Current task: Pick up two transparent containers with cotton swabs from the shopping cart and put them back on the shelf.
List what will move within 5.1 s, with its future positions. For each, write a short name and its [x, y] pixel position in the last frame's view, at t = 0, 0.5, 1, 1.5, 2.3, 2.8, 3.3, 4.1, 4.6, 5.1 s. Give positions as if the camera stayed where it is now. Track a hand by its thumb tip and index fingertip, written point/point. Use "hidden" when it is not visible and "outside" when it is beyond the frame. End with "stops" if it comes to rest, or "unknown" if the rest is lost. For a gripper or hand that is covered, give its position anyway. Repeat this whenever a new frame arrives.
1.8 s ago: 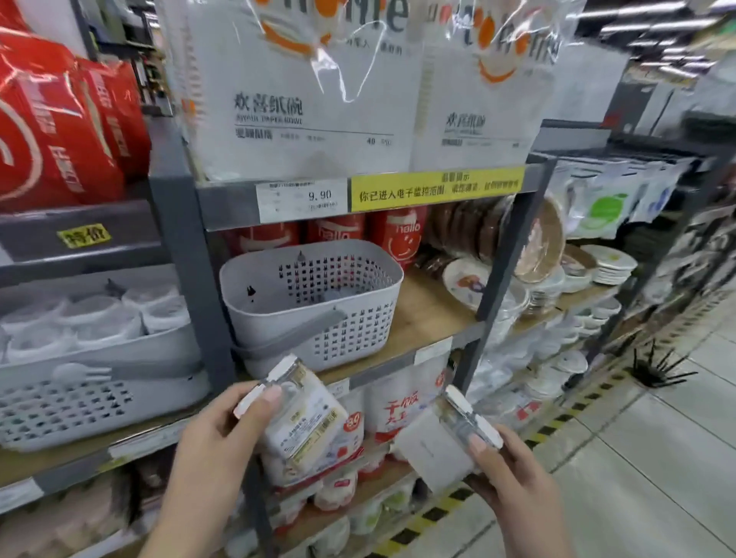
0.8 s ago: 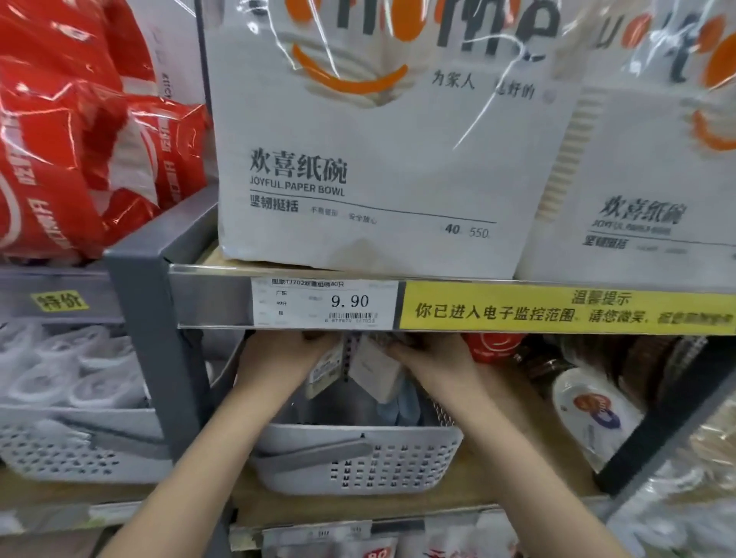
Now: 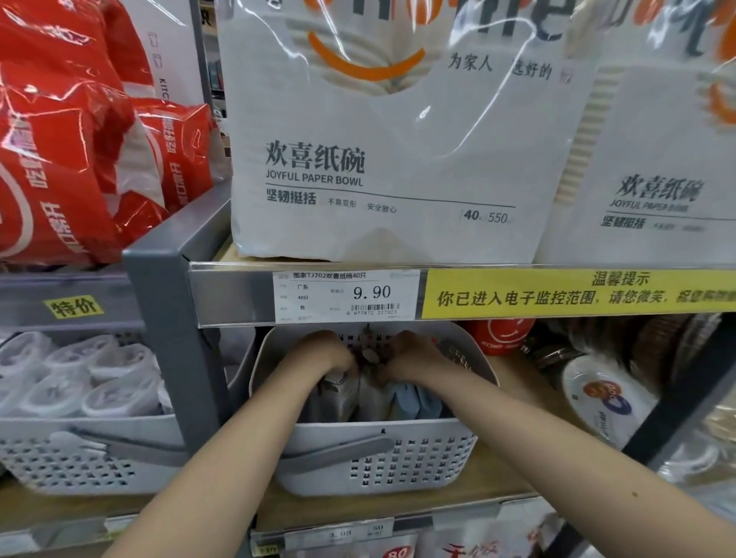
flat clear swab box with white lid: [336, 394] [343, 407] [358, 406] [363, 407] [377, 394] [377, 394] hidden hidden hidden hidden
flat clear swab box with white lid: [374, 390] [376, 395] [381, 398] [386, 402] [409, 388] [409, 388] hidden hidden hidden hidden
left hand: [352, 374]/[338, 371] [361, 402]/[340, 394] [360, 398]/[352, 386] [362, 396]/[347, 393] [376, 340]/[377, 338] [353, 468]/[349, 424] unknown
right hand: [370, 382]/[384, 368] [365, 412]/[356, 366] [378, 421]/[354, 364] [391, 430]/[362, 370] [433, 384]/[424, 366] [415, 435]/[390, 411] outside unknown

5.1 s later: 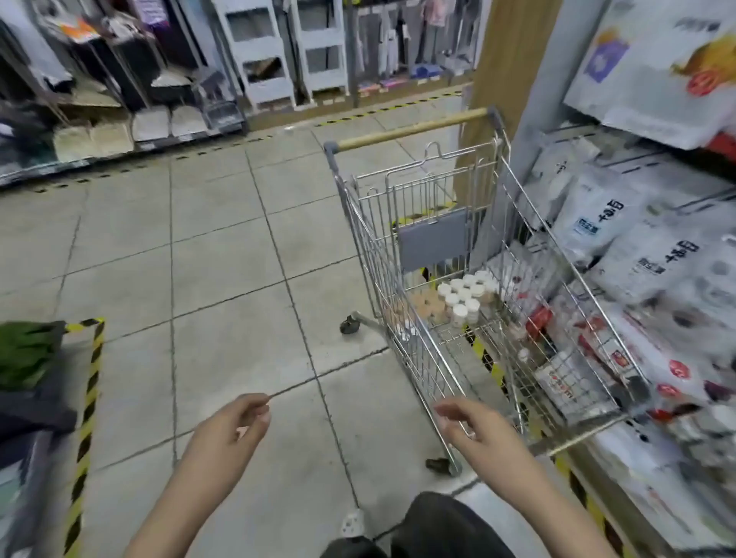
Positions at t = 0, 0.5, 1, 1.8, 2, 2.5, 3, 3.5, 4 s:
flat clear swab box with white lid: hidden hidden [405, 328] [405, 328] [405, 328] [409, 328] [408, 339] [452, 281] [510, 272]
flat clear swab box with white lid: hidden [412, 328] [412, 328] [412, 328] [412, 328] [427, 335] [438, 343] [470, 308] [513, 346]
left hand: [267, 419]/[273, 404] [387, 262]/[394, 255] [412, 231]/[421, 232] [403, 301]/[403, 306] [398, 302]/[395, 304] [406, 309]/[413, 317] [406, 325]/[413, 330] [450, 270]/[461, 271] [501, 257]/[518, 259]
right hand: [440, 424]/[431, 408] [443, 318]/[440, 311] [447, 292]/[446, 291] [412, 322]/[425, 327] [409, 327]/[417, 331] [424, 335]/[433, 338] [435, 339]/[441, 347] [473, 310]/[482, 311] [516, 358]/[522, 356]

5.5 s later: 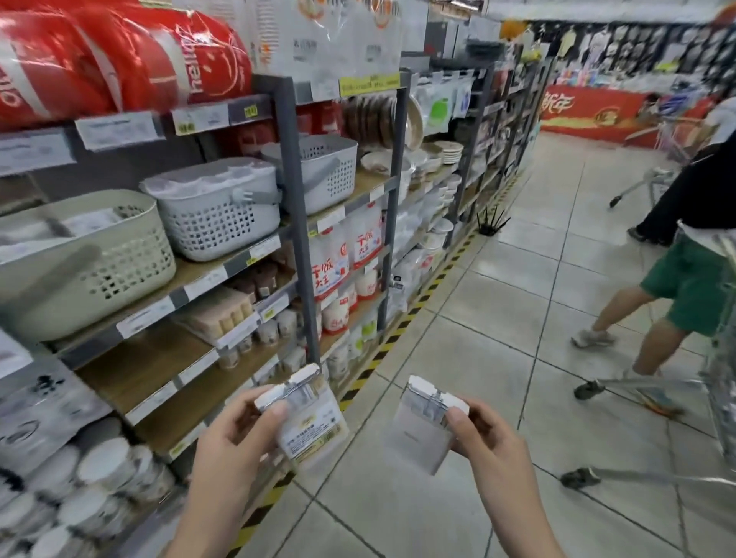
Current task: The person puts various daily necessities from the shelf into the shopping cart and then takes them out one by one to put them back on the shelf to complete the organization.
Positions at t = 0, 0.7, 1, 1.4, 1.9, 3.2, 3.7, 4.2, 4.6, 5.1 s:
flat clear swab box with white lid: [305, 419] [372, 237] [359, 199] [345, 144] [325, 124] [322, 179] [323, 183] [323, 186] [322, 184] [324, 180]
flat clear swab box with white lid: [428, 423] [430, 228] [408, 197] [382, 151] [352, 119] [334, 157] [333, 158] [336, 152] [338, 165] [334, 173]
left hand: [283, 405]/[289, 394] [358, 228]/[357, 229] [346, 193]/[347, 190] [337, 135]/[333, 139] [312, 116]/[309, 111] [317, 180]/[320, 185] unknown
right hand: [447, 410]/[436, 409] [440, 217]/[431, 224] [417, 189]/[412, 193] [396, 140]/[387, 149] [364, 109]/[356, 114] [335, 153]/[327, 153] [333, 152]/[324, 154] [336, 145]/[323, 146] [343, 163]/[335, 168] [339, 172]/[334, 176]

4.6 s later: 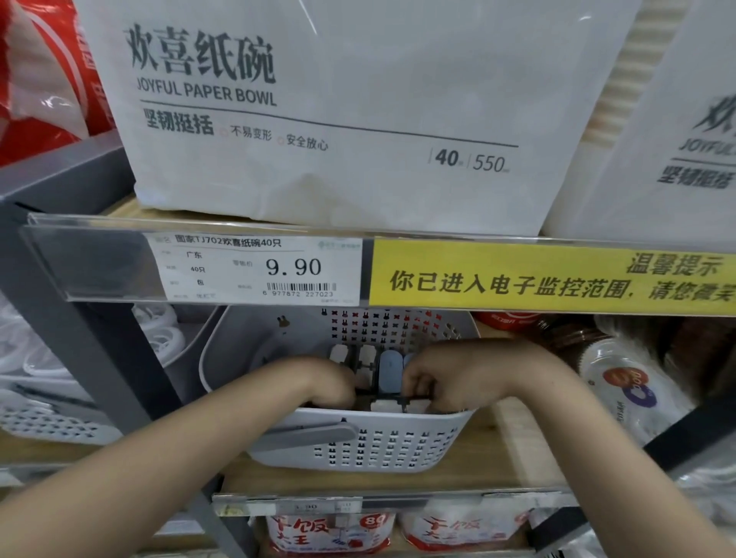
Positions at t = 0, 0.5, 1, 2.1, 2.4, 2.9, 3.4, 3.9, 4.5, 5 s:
left hand: [342, 395]/[340, 399] [357, 408]/[351, 415] [364, 409]/[356, 421] outside/[169, 506] outside unknown
right hand: [418, 407]/[400, 398] [408, 412]/[410, 399] [400, 411]/[422, 396] [265, 510]/[230, 484] outside unknown

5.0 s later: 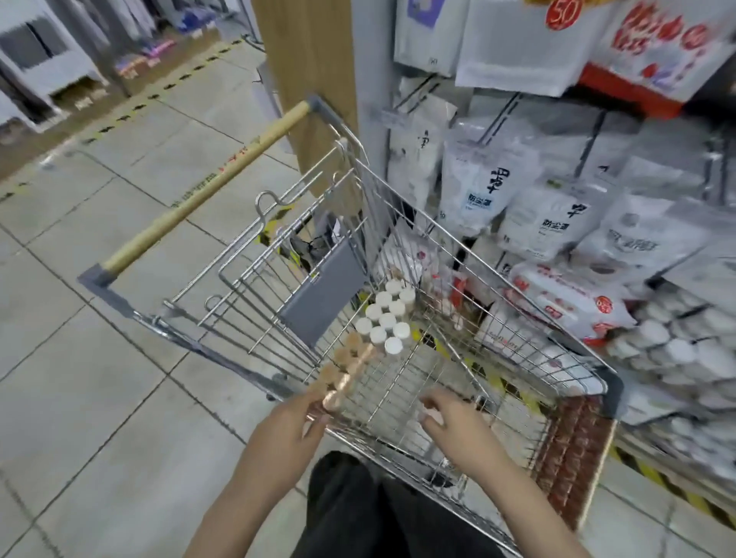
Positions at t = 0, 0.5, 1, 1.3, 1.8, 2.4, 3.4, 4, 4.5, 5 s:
round clear jar with white lid: [393, 347] [393, 347] [393, 347] [396, 348] [393, 343] [404, 331] outside outside hidden hidden
round clear jar with white lid: [401, 333] [401, 333] [401, 333] [403, 333] [417, 342] [456, 362] outside hidden hidden hidden
left hand: [327, 410]/[333, 389] [361, 342]/[363, 343] [394, 347]/[393, 331] [398, 348]/[396, 325] [388, 362]/[395, 344] [404, 334]/[413, 311] outside unknown
right hand: [421, 414]/[417, 397] [416, 366]/[416, 361] [411, 343]/[412, 322] [407, 341]/[406, 318] [410, 347]/[421, 335] [445, 369]/[468, 361] unknown

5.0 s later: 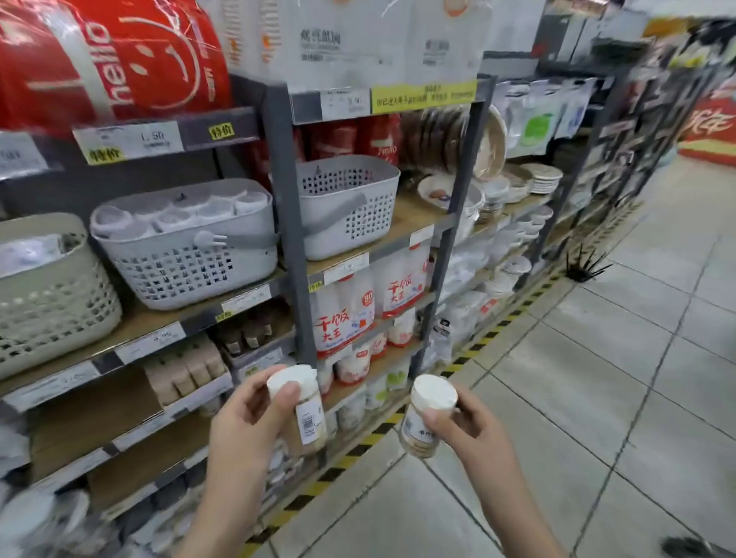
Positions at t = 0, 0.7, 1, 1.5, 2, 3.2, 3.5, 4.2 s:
round clear jar with white lid: [299, 410] [363, 222] [350, 167] [334, 152] [323, 191] [327, 219] [328, 222] [334, 201]
round clear jar with white lid: [427, 415] [443, 234] [427, 189] [382, 135] [345, 172] [345, 204] [344, 211] [348, 196]
left hand: [290, 385]/[293, 366] [358, 204]/[354, 206] [343, 150]/[335, 148] [339, 141]/[321, 133] [336, 189]/[318, 182] [332, 218]/[321, 214] [333, 220]/[321, 216] [328, 181]/[325, 185]
right hand: [413, 413]/[422, 379] [446, 229]/[442, 221] [433, 180]/[424, 184] [385, 136]/[384, 123] [348, 175]/[335, 169] [343, 207]/[340, 209] [349, 214]/[335, 212] [340, 186]/[332, 189]

